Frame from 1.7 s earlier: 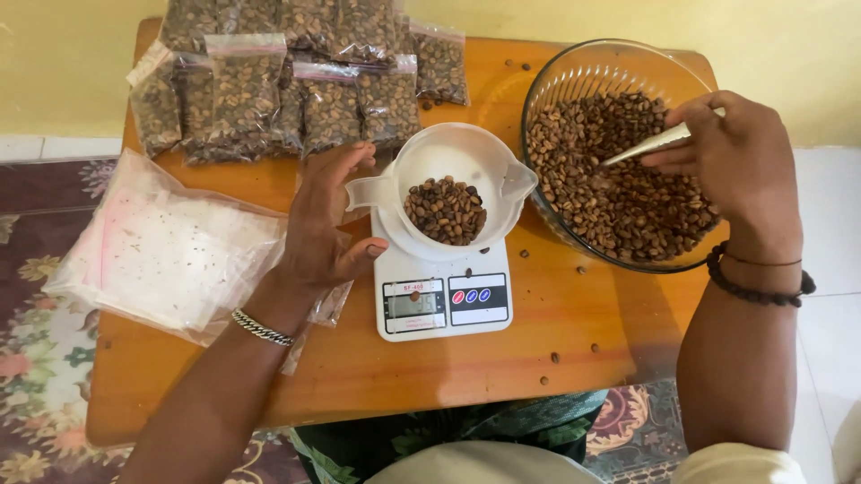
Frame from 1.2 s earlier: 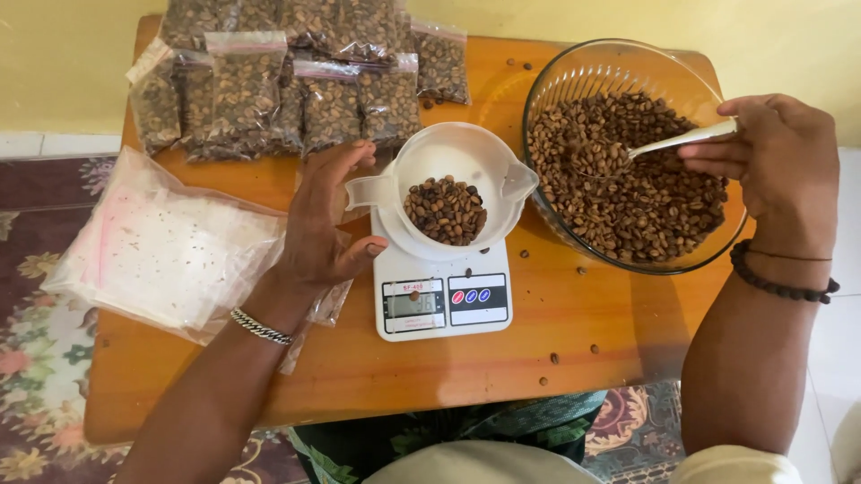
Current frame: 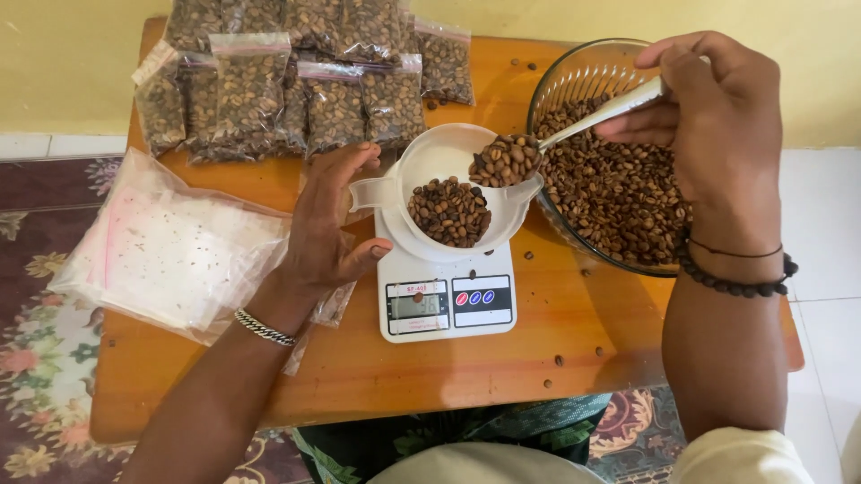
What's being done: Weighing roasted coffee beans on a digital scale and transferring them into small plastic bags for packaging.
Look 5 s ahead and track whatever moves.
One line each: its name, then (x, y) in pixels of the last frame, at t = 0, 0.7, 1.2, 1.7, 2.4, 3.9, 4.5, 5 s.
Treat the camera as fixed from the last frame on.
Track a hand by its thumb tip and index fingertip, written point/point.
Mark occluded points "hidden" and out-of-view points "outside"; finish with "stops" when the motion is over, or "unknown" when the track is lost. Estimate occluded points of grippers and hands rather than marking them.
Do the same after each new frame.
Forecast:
metal spoon: (581, 125) (569, 125) (567, 123) (580, 129) (688, 159) stops
small clear zip bag: hidden hidden hidden hidden hidden (364, 266) (473, 253) (484, 299)
left hand: (387, 246)/(366, 152) (387, 246)/(367, 151) (386, 245)/(366, 150) (365, 252)/(339, 143) (285, 171)/(280, 127) (369, 263)/(326, 250) (482, 327)/(468, 289) (491, 339)/(455, 285)
right hand: (673, 48)/(639, 71) (660, 53)/(624, 74) (660, 50)/(623, 70) (671, 59)/(637, 74) (768, 122)/(734, 129) (563, 257)/(555, 241) (484, 292)/(481, 298) (481, 318)/(480, 333)

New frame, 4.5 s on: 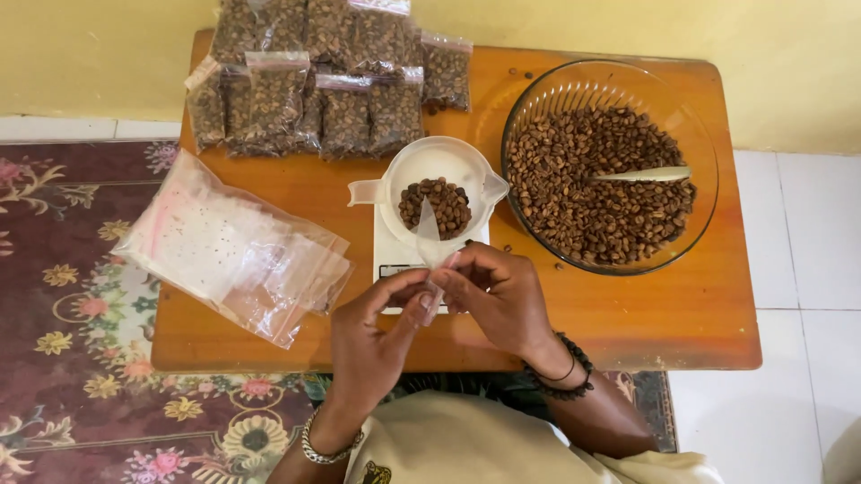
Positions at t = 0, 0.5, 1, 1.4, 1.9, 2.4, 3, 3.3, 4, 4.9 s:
translucent plastic measuring cup: (437, 194) (437, 194) (437, 194) (437, 194) (437, 194) (425, 198) (468, 185) stops
small clear zip bag: (430, 245) (436, 281) (415, 305) (436, 340) (435, 357) (405, 350) (425, 302) (454, 284) stops
left hand: (431, 301)/(427, 272) (439, 311)/(418, 268) (411, 318)/(410, 292) (413, 350)/(440, 353) (419, 359)/(415, 354) (396, 342)/(392, 345) (419, 296)/(408, 306) (442, 282)/(432, 291) stops
right hand: (436, 275)/(435, 280) (429, 294)/(430, 305) (440, 301)/(447, 319) (433, 320)/(459, 340) (454, 340)/(453, 329) (419, 167)/(393, 133) (514, 164)/(492, 131) (534, 179)/(520, 139) (539, 196)/(523, 163) (541, 207)/(514, 173)

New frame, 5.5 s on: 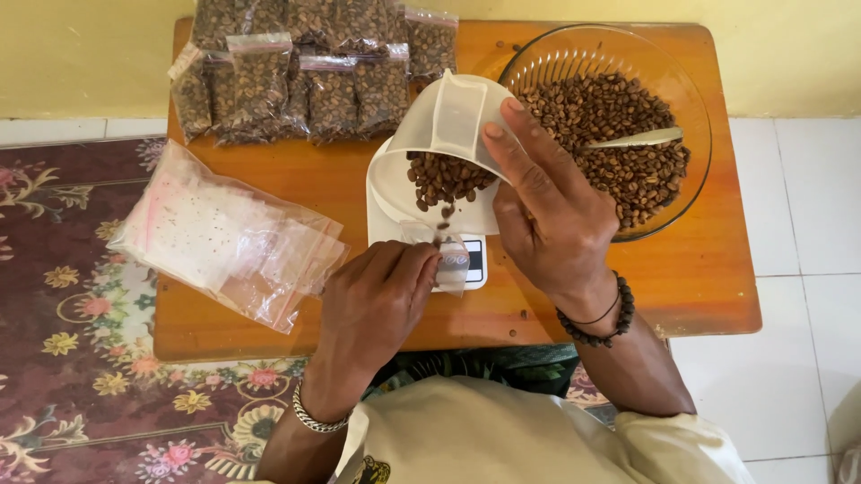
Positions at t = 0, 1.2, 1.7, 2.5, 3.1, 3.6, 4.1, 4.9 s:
right hand: (525, 173)/(496, 138) (522, 181)/(486, 156) (530, 168)/(514, 130) (528, 174)/(500, 141) (517, 170)/(496, 139) (524, 183)/(495, 154) (523, 183)/(502, 151) (511, 195)/(486, 169)

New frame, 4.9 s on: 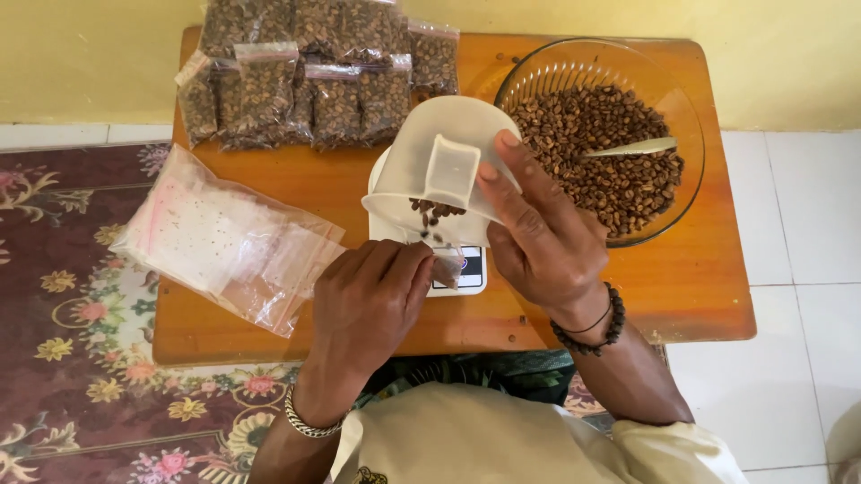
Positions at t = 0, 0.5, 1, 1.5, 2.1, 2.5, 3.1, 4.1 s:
translucent plastic measuring cup: (445, 168) (450, 168) (452, 171) (452, 172) (451, 174) (451, 177) (451, 179) (438, 202)
small clear zip bag: (444, 266) (448, 264) (446, 266) (446, 269) (445, 268) (445, 270) (445, 270) (439, 284)
left hand: (426, 255)/(421, 260) (431, 258)/(424, 260) (429, 257)/(423, 260) (429, 256)/(420, 265) (430, 257)/(423, 263) (431, 257)/(423, 263) (430, 258)/(421, 266) (422, 263)/(405, 281)
right hand: (512, 200)/(489, 174) (526, 199)/(497, 168) (515, 210)/(492, 183) (519, 210)/(494, 184) (505, 223)/(492, 195) (509, 222)/(492, 196) (504, 232)/(491, 199) (487, 249)/(484, 239)

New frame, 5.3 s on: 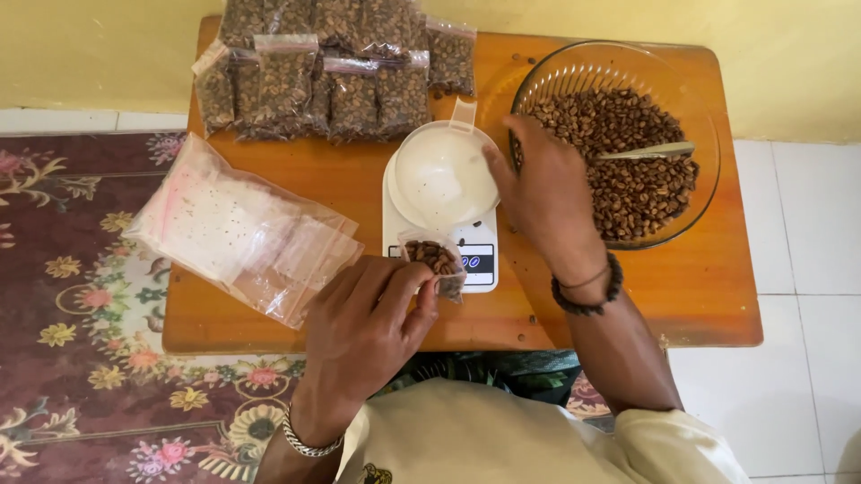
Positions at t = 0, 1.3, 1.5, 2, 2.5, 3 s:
small clear zip bag: (436, 265) (489, 304) (485, 300) (479, 309) (493, 316) (480, 318)
left hand: (428, 274)/(423, 280) (480, 308)/(479, 298) (481, 303)/(479, 277) (491, 303)/(490, 270) (481, 315)/(472, 268) (461, 298)/(460, 282)
right hand: (488, 146)/(502, 124) (519, 292)/(508, 279) (520, 296)/(513, 286) (509, 307)/(507, 292) (523, 303)/(520, 294) (513, 310)/(510, 293)

